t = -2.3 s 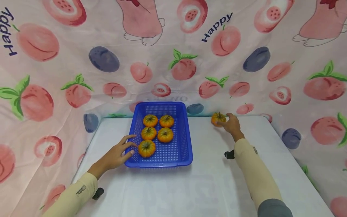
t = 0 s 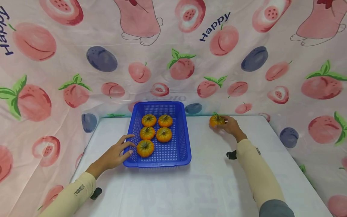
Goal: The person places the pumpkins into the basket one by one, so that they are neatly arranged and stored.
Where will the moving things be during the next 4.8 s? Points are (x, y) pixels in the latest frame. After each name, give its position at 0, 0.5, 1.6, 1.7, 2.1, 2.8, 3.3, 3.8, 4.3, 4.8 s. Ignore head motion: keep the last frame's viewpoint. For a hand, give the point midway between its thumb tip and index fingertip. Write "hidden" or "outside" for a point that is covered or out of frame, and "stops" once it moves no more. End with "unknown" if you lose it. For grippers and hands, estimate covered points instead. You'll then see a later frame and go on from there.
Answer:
small orange pumpkin: (216, 122) (216, 121) (210, 121) (209, 121) (205, 119) (193, 118) (183, 118) (174, 119) (169, 120) (166, 121)
right hand: (219, 121) (218, 121) (212, 120) (211, 121) (207, 119) (195, 117) (184, 117) (175, 118) (170, 119) (166, 119)

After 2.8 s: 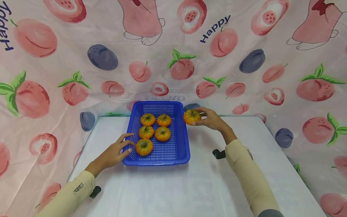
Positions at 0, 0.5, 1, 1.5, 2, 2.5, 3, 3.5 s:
small orange pumpkin: (192, 118) (182, 118) (173, 118) (169, 120) (165, 120) (164, 121) (163, 124) (163, 126)
small orange pumpkin: (163, 134) (163, 134) (163, 134) (163, 134) (163, 134) (163, 134) (163, 137) (164, 142)
right hand: (194, 116) (183, 117) (175, 118) (170, 118) (165, 119) (165, 120) (165, 122) (165, 125)

